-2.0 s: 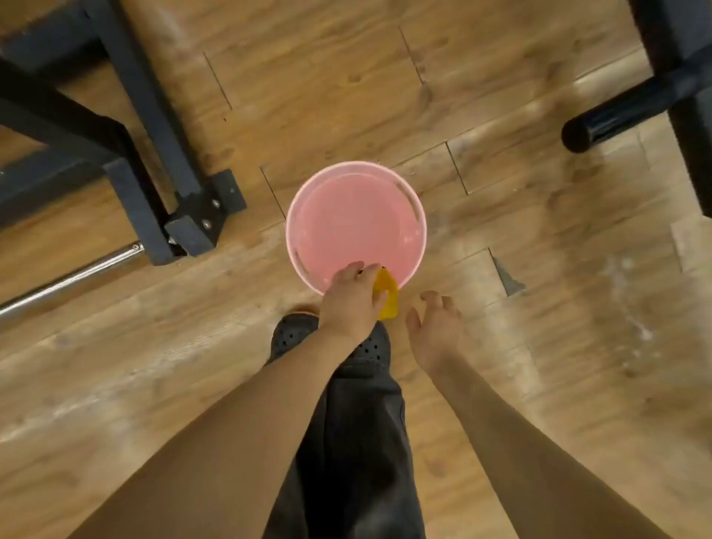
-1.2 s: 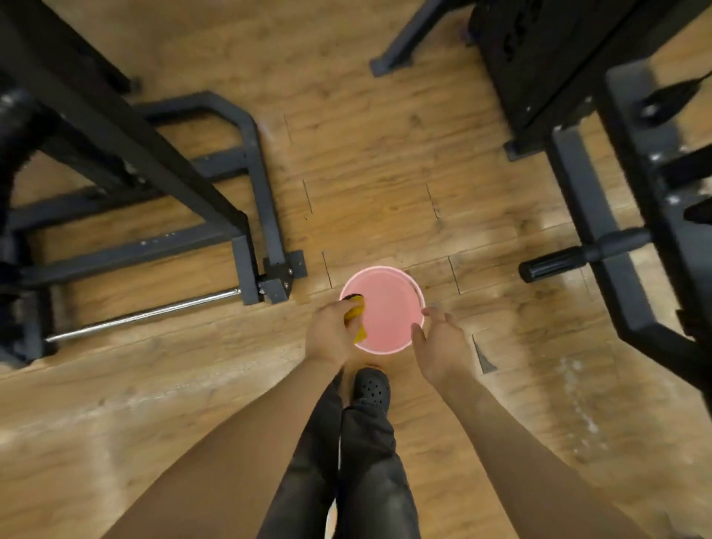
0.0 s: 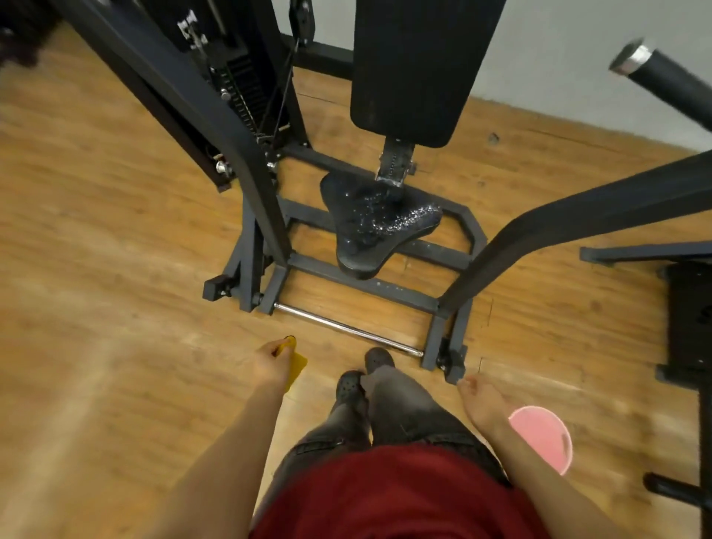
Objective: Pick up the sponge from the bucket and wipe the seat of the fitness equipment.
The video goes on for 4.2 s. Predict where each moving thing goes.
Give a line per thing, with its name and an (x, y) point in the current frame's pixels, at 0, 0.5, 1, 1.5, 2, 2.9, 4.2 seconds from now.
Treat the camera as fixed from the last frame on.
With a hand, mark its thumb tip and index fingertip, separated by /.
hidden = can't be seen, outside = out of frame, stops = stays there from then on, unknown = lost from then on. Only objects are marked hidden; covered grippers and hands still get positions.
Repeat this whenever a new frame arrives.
yellow sponge cloth: (291, 361) (300, 253) (338, 198) (349, 200) (349, 184) (349, 192) (351, 212)
left hand: (291, 342)/(290, 344) (297, 243)/(297, 242) (338, 194)/(341, 190) (359, 212)/(359, 197) (354, 193)/(356, 182) (352, 195)/(355, 183) (350, 189)/(356, 180)
right hand: (462, 385)/(466, 387) (404, 258)/(412, 257) (379, 219)/(397, 210) (372, 221)/(389, 215) (372, 221)/(390, 215) (372, 222)/(390, 214) (377, 216)/(389, 212)

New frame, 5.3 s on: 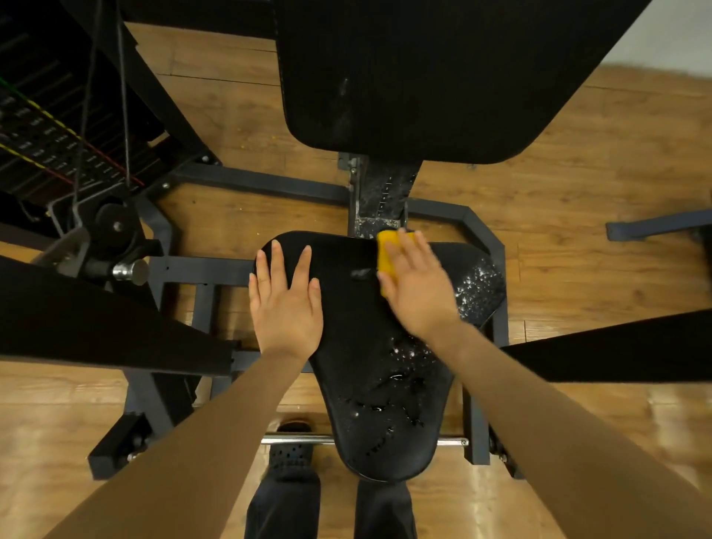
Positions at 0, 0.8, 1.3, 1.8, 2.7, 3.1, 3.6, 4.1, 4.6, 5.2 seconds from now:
yellow sponge cloth: (392, 258) (459, 245) (461, 273) (461, 338) (438, 268) (421, 376) (403, 336) (379, 306) (386, 346) (372, 374)
left hand: (310, 277)/(303, 248) (311, 280)/(302, 249) (310, 280)/(301, 248) (309, 279)/(301, 247) (310, 279)/(302, 247) (310, 279)/(302, 247) (310, 277)/(302, 246) (311, 278)/(303, 247) (311, 278)/(304, 247) (309, 303)/(310, 268)
right hand: (383, 265)/(392, 230) (453, 254)/(468, 229) (454, 280)/(471, 253) (445, 344)/(469, 311) (433, 271)/(444, 243) (408, 388)/(414, 342) (405, 354)/(395, 312) (380, 317)/(377, 278) (385, 358)/(385, 317) (364, 386)/(374, 342)

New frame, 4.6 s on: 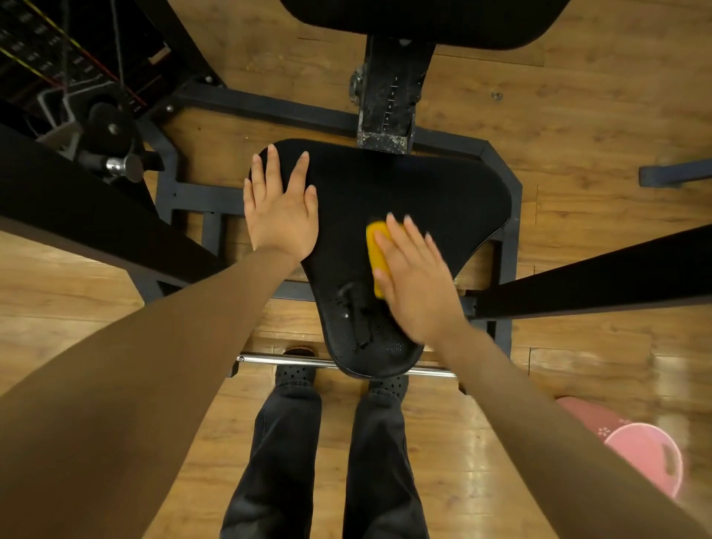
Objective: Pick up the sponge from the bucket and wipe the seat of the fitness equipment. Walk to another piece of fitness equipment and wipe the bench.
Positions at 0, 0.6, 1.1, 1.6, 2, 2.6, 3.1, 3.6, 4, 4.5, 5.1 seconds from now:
yellow sponge cloth: (380, 256) (365, 281) (342, 334) (387, 288) (408, 352) outside outside outside outside outside outside
left hand: (308, 186)/(301, 154) (305, 210)/(307, 175) (301, 215)/(309, 178) (305, 214)/(308, 176) (317, 255)/(318, 220) outside outside outside outside outside outside
right hand: (379, 266)/(381, 228) (355, 291)/(369, 251) (331, 380)/(346, 320) (379, 298)/(400, 265) (402, 364)/(422, 328) outside outside outside outside outside outside

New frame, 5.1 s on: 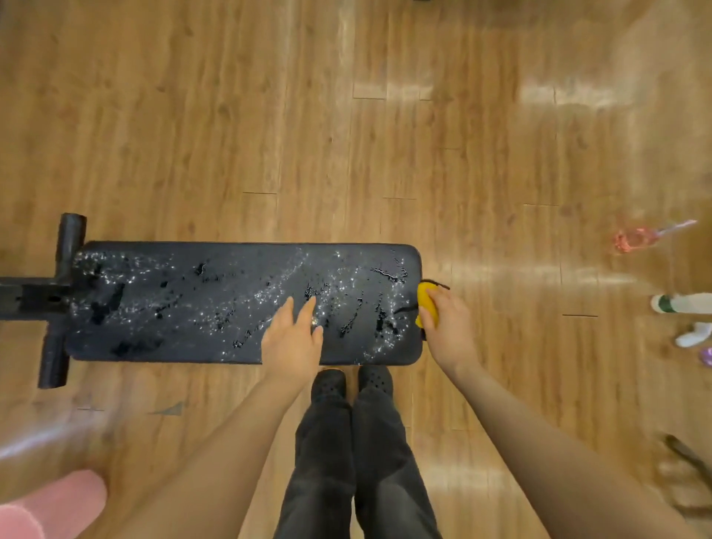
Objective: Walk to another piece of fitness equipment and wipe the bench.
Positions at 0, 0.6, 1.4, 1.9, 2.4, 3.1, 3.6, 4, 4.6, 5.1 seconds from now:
yellow sponge cloth: (426, 302) (381, 254) (411, 277) (392, 264) (344, 244) (343, 249) (372, 249) (349, 315) (350, 336) (382, 326)
left hand: (317, 322)/(307, 294) (310, 280)/(301, 261) stops
right hand: (423, 309)/(423, 295) (376, 267)/(377, 249) (407, 292)/(406, 269) (385, 280)/(385, 258) (342, 250)/(343, 231) (339, 251)/(343, 232) (364, 257)/(369, 236) (341, 335)/(342, 304) (340, 347)/(351, 322) (367, 332)/(385, 315)

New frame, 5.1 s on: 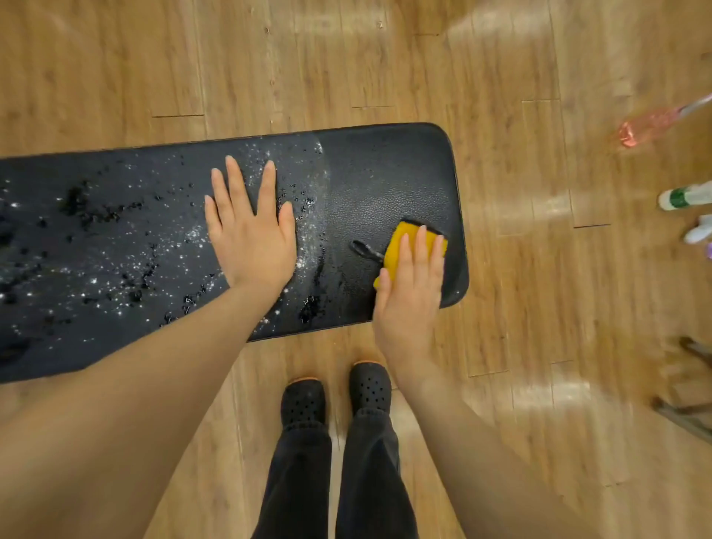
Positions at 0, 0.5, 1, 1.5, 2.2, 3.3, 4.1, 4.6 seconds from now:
yellow sponge cloth: (408, 255) (468, 245) (394, 281) (368, 265) (360, 209) (322, 186) (286, 152) (283, 191)
left hand: (282, 205)/(263, 168) (282, 205)/(263, 168) (281, 205)/(263, 167) (281, 207)/(264, 170) (362, 208)/(337, 175) (342, 188)/(314, 155) (298, 161)/(276, 134) (294, 204)/(275, 178)
right hand: (387, 267)/(410, 238) (474, 248)/(477, 225) (378, 290)/(391, 254) (357, 276)/(364, 238) (399, 170)/(390, 147) (389, 169)/(386, 131) stops

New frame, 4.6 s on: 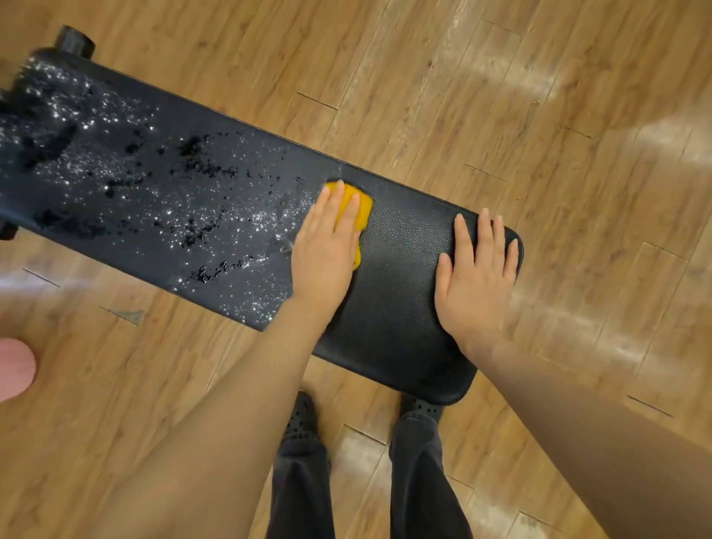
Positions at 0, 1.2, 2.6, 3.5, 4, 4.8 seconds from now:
yellow sponge cloth: (348, 220) (311, 280) (341, 175) (302, 225) (299, 166) (310, 207)
left hand: (352, 235)/(348, 205) (314, 291)/(308, 254) (346, 177)/(347, 144) (304, 244)/(307, 206) (302, 173)/(302, 140) (316, 228)/(314, 196)
right hand: (449, 252)/(467, 218) (408, 283)/(420, 246) (366, 233)/(385, 198) stops

